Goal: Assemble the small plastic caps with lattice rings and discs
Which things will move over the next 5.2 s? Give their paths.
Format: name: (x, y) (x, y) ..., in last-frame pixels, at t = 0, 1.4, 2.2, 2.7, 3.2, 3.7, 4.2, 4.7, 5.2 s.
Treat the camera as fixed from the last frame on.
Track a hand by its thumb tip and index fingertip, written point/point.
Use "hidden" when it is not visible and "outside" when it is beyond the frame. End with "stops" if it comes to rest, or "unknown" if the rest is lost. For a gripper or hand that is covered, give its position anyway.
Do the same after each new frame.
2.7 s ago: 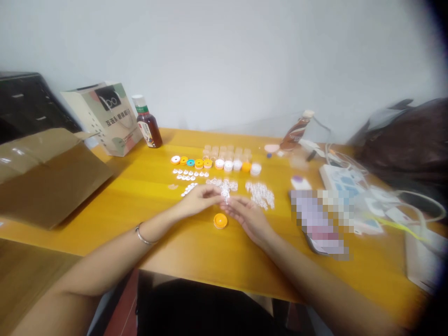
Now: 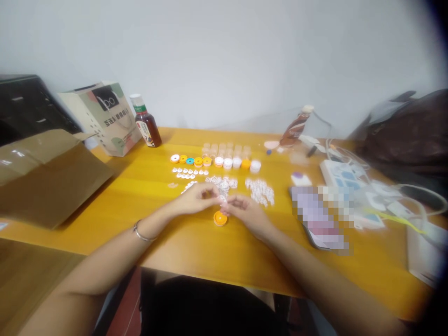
left hand: (223, 201)/(219, 202) (218, 193)/(221, 184) (218, 195)/(225, 190) (218, 195)/(225, 190) (219, 196)/(224, 190) (221, 194)/(226, 188) (221, 195)/(226, 190) (221, 195)/(221, 191) (221, 196)/(221, 194)
right hand: (222, 205)/(223, 205) (227, 197)/(226, 198) stops

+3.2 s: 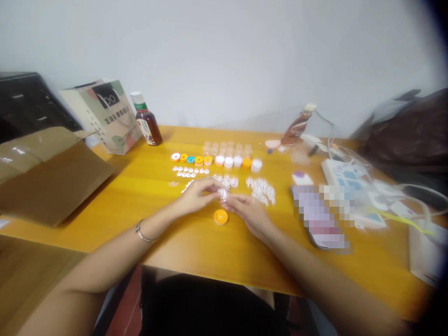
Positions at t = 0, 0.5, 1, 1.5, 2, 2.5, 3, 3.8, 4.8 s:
white lattice ring assembly: (223, 195) (224, 194) (224, 195) (225, 193) (225, 193) (225, 192) (225, 194) (218, 204) (218, 207)
left hand: (221, 195)/(226, 189) (222, 193)/(227, 187) (223, 194)/(227, 189) (223, 194)/(222, 190) (222, 195)/(222, 193) (222, 196)/(221, 196) (224, 198)/(223, 192) (220, 206)/(221, 204) (220, 209)/(217, 210)
right hand: (226, 198)/(224, 197) (227, 197)/(225, 196) (226, 198)/(225, 198) (227, 195)/(227, 200) (227, 197)/(228, 200) (228, 196)/(228, 199) (227, 197)/(228, 200) (217, 219)/(221, 210) (218, 217)/(221, 211)

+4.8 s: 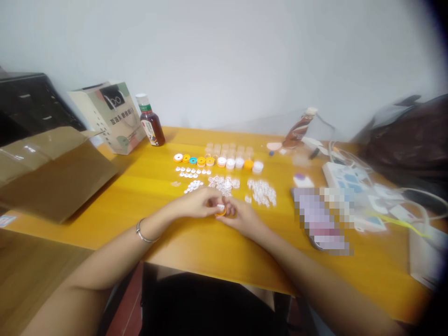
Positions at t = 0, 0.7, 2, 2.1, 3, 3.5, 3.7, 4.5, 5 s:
orange cap base: (222, 212) (223, 212) (225, 201) (225, 201) (226, 204) (227, 203) (226, 208) stops
white lattice ring assembly: (221, 207) (222, 207) (223, 194) (223, 194) (225, 196) stops
clear plastic dome cover: hidden hidden (216, 176) (220, 184) (225, 193) stops
left hand: (222, 209)/(219, 211) (223, 213)/(225, 208) (213, 172)/(212, 166) (217, 182)/(218, 173) (223, 194)/(226, 187) (225, 194)/(225, 188) (222, 194)/(230, 188) (221, 192)/(231, 184) (224, 194)/(229, 188)
right hand: (219, 217)/(223, 211) (219, 215)/(222, 209) (221, 206)/(220, 197) (221, 206)/(220, 197) (224, 205)/(222, 206) (224, 206)/(222, 207) (228, 205)/(226, 212) stops

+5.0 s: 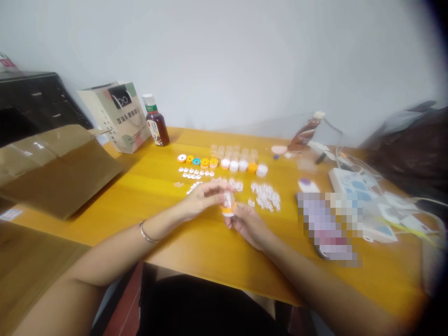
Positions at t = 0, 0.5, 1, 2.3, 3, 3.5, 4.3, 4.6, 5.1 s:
orange cap base: (228, 211) (229, 206) (229, 207) (231, 206) (233, 211) (234, 207) (234, 203) (234, 209) (236, 215)
left hand: (228, 197)/(233, 191) (230, 198)/(226, 191) (226, 194)/(232, 179) (227, 195)/(227, 184) (232, 200)/(229, 206) (232, 209)/(235, 206) (234, 204)/(234, 204) (233, 209)/(233, 213) (231, 213)/(237, 215)
right hand: (233, 206)/(229, 215) (226, 208)/(224, 209) (230, 206)/(226, 209) (227, 208)/(225, 209) (232, 210)/(230, 220) (236, 209)/(228, 215) (235, 204)/(225, 202) (240, 206)/(230, 212) (245, 206)/(227, 216)

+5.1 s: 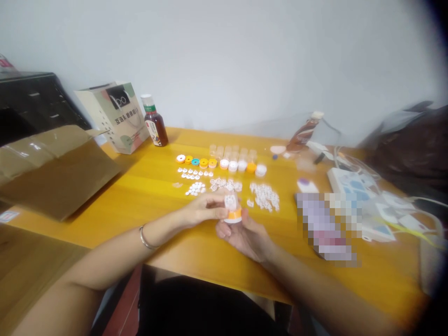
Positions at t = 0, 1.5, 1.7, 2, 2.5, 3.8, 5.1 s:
orange cap base: (234, 216) hidden hidden (287, 168) stops
left hand: (229, 214)/(235, 215) (235, 258)/(254, 233) (235, 258)/(253, 232) (233, 259)/(254, 236) (223, 221)/(230, 221) (214, 212)/(217, 215) (182, 162)/(179, 155)

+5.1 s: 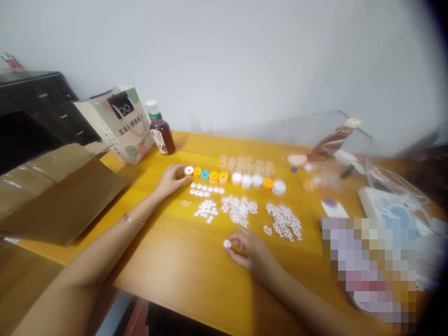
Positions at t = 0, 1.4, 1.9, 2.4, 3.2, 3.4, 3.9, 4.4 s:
white cap base: (189, 171) (227, 244) stops
tiny clear pin: hidden hidden hidden (188, 204) (200, 209) (218, 223) (227, 232) (228, 231)
left hand: (189, 176)/(186, 168) (227, 253)/(231, 236) (191, 201)/(193, 199) (186, 202)/(187, 203) (199, 208)/(198, 210) (217, 224)/(215, 225) (227, 230)/(226, 233) (226, 231)/(226, 232)
right hand: (231, 247)/(230, 246) (233, 253)/(234, 244) (233, 251)/(233, 244) (234, 251)/(234, 246) (235, 246)/(235, 244) (234, 238)/(235, 239) (232, 234)/(231, 235) (233, 234)/(231, 236)

